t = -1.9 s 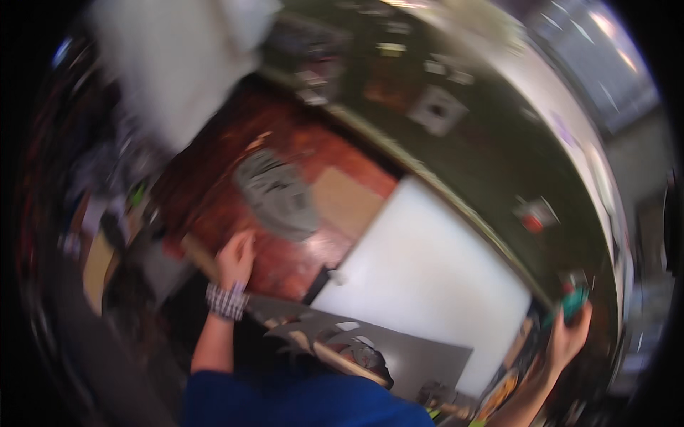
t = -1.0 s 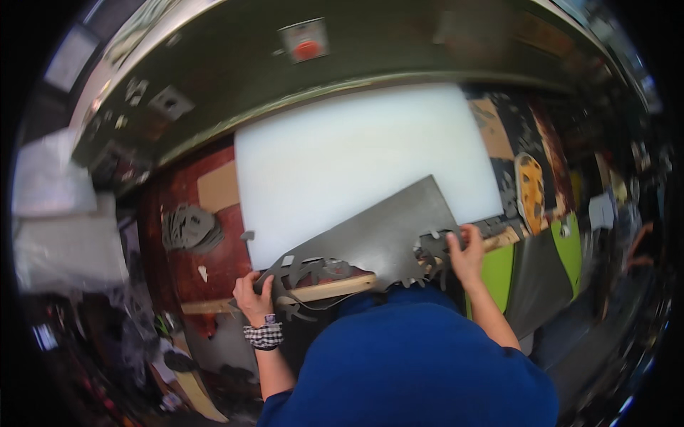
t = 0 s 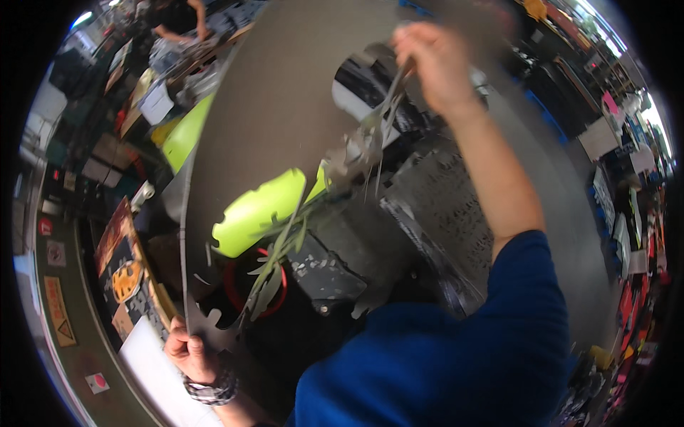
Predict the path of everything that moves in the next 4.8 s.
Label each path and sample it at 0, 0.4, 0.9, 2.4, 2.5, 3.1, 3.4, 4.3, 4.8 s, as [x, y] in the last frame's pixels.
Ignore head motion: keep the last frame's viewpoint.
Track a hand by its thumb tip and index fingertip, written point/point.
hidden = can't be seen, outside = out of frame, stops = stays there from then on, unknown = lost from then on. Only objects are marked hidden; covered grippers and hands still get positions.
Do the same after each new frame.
perforated gray scrap sheet: [283, 149] [527, 232] [484, 216] hidden hidden hidden hidden hidden hidden
large gray material sheet: [228, 152] [228, 152] [228, 152] [297, 190] [326, 178] [267, 155] [117, 280] [222, 361] [238, 355]
left hand: [198, 339]/[203, 341] [510, 269]/[500, 271] [442, 258]/[437, 257] [306, 166]/[315, 175] [316, 183]/[325, 195] [272, 317]/[236, 324] [244, 419]/[234, 411] outside outside
right hand: [402, 40]/[398, 53] [574, 215]/[572, 214] [467, 337]/[463, 339] [385, 110]/[363, 123] [389, 105]/[375, 116] [217, 141]/[186, 100] outside [153, 294]/[160, 282] [147, 289]/[143, 280]

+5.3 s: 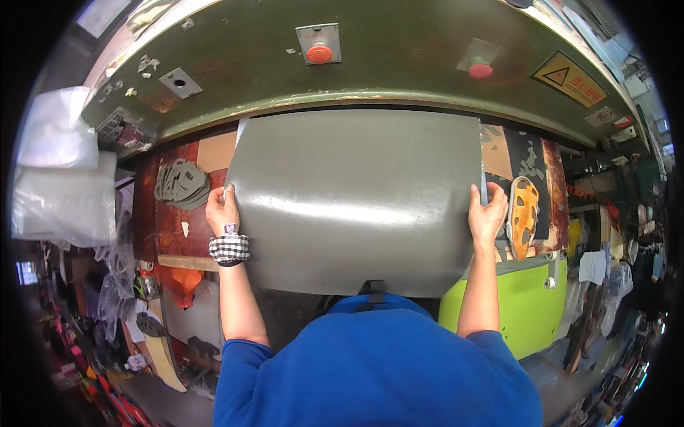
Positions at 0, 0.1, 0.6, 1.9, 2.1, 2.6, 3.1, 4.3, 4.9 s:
large gray material sheet: [355, 203] [359, 202] [367, 176] [356, 154] stops
yellow shoe-shaped cutting die: [523, 217] [523, 217] [523, 217] [510, 189] [382, 146] [285, 165] [283, 128] [270, 140] [286, 158]
sliding wooden press table with white cutting board: [353, 192] [353, 192] [353, 192] [353, 192] [353, 192] [353, 192] [329, 155] [345, 188] [345, 188]
left hand: [230, 193]/[225, 195] [239, 203]/[225, 195] [305, 180]/[290, 155] [289, 192]/[279, 174] [278, 200]/[266, 183] [265, 199]/[253, 181] [258, 168]/[256, 167] [255, 174]/[253, 167] [265, 177]/[265, 185]
right hand: [475, 196]/[489, 195] [477, 216]/[487, 218] [468, 176]/[481, 168] [510, 208]/[507, 196] [387, 196]/[409, 158] [286, 206]/[295, 163] [477, 60]/[516, 74] [274, 181]/[278, 133] [306, 187]/[327, 142]

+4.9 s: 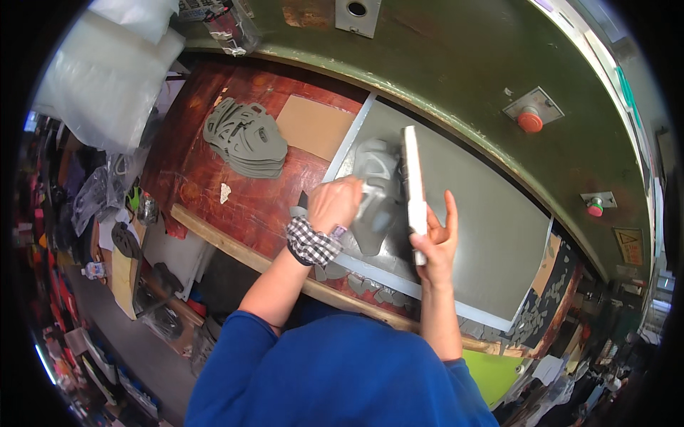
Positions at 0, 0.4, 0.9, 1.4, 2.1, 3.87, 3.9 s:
yellow shoe-shaped cutting die: [413, 194] [449, 214] [450, 165] [472, 146] [472, 146] [491, 235] [485, 228]
sliding wooden press table with white cutting board: [411, 235] [411, 235] [411, 235] [425, 201] [429, 176] [433, 233] [433, 233]
gray cut-out shoe piece: [374, 195] [412, 171] stops
left hand: [363, 186]/[354, 191] [354, 188]/[347, 175] [362, 148]/[359, 141] [379, 180]/[380, 177] [386, 185]/[382, 181] [430, 279]/[425, 273] [422, 272]/[414, 268]
right hand: [414, 236]/[445, 193] [433, 265]/[479, 230] [417, 213]/[463, 177] [587, 208]/[603, 230] [476, 241]/[478, 235] [468, 282]/[507, 268] [460, 272]/[501, 257]

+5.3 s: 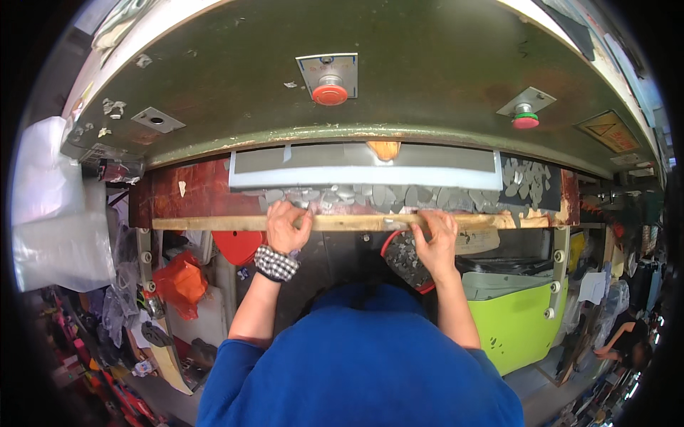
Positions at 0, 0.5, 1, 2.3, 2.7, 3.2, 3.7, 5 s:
yellow shoe-shaped cutting die: [384, 149] [382, 190] [415, 209] [428, 192] [428, 157] [428, 157] [428, 157] [475, 255]
sliding wooden press table with white cutting board: [363, 181] [358, 229] [358, 229] [362, 227] [366, 205] [364, 184] [370, 190] [378, 251]
gray cut-out shoe piece: hidden hidden [377, 233] [349, 258] stops
left hand: [308, 214]/[303, 218] [321, 242]/[322, 232] [377, 206]/[371, 211] [277, 249]/[278, 240] [284, 225]/[287, 218] [281, 192]/[283, 185] [289, 219]/[286, 223] [376, 217]/[366, 226]
right hand: [419, 228]/[423, 217] [365, 235]/[396, 200] [424, 267]/[450, 228] [408, 236]/[450, 205] [501, 171]/[551, 169] [486, 144]/[535, 149] [432, 231]/[435, 222] [463, 267]/[460, 244]

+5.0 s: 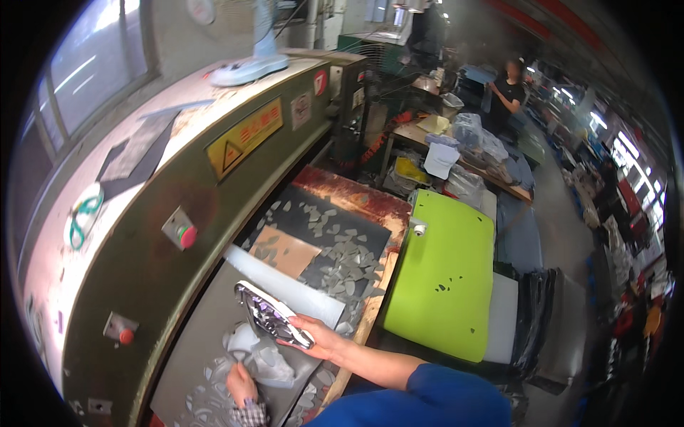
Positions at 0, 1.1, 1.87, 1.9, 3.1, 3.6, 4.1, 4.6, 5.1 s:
large gray material sheet: [219, 358] [237, 380] [221, 378] [221, 378] [221, 378] [221, 378] [221, 378] [221, 378] [250, 389]
yellow shoe-shaped cutting die: [274, 315] [360, 265] [247, 310] [246, 310] [217, 307] [217, 307] [217, 307] [245, 313] [290, 302]
sliding wooden press table with white cutting board: [267, 310] [267, 310] [267, 310] [267, 310] [279, 389] [266, 375] [256, 367] [251, 382] [284, 382]
gray cut-out shoe piece: [251, 358] [216, 393] stops
left hand: [236, 360]/[242, 370] [223, 409]/[200, 407] [255, 418]/[238, 405] unknown
right hand: [290, 325]/[280, 315] [389, 253]/[367, 258] [288, 334]/[279, 306] [290, 334]/[280, 307] [273, 299]/[278, 261] [224, 274]/[240, 226] [287, 312]/[286, 299] [261, 355]/[253, 316] [329, 319]/[328, 294]

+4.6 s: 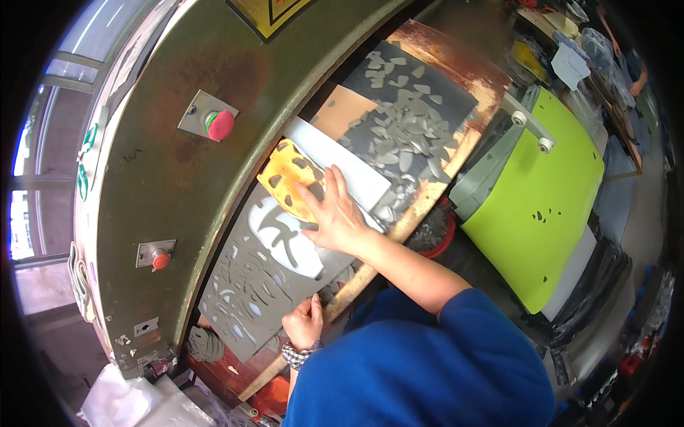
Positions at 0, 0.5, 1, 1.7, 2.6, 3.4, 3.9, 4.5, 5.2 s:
large gray material sheet: [267, 267] [291, 267] [304, 273] [303, 270] [303, 270] [307, 273] [300, 275] [299, 284] [300, 281]
yellow shoe-shaped cutting die: [293, 179] [354, 174] [497, 168] [481, 145] [483, 160] stops
sliding wooden press table with white cutting board: [299, 240] [333, 240] stops
gray cut-out shoe piece: [248, 280] [248, 280] [248, 280] [248, 280] [293, 295] [196, 265] hidden hidden hidden
gray cut-out shoe piece: [262, 283] [262, 283] [262, 283] [262, 283] [262, 283] [262, 283] [321, 287] hidden hidden
gray cut-out shoe piece: [240, 299] [240, 299] [240, 299] [240, 299] [240, 299] [240, 299] [240, 299] [240, 299] [226, 327]
left hand: [315, 296]/[313, 297] [381, 293]/[371, 265] [393, 293]/[388, 270] [496, 313]/[497, 305] [323, 339]/[315, 331] [178, 325]/[184, 313] [339, 342]/[340, 326] [145, 344]/[150, 326] [188, 332]/[209, 326]
right hand: [309, 225]/[305, 179] [398, 199]/[404, 163] [519, 194]/[514, 169] [479, 182]/[493, 149] [397, 329]/[385, 325] [366, 322]/[358, 317] [362, 320]/[350, 316] [362, 332]/[354, 323] [343, 345]/[336, 335]

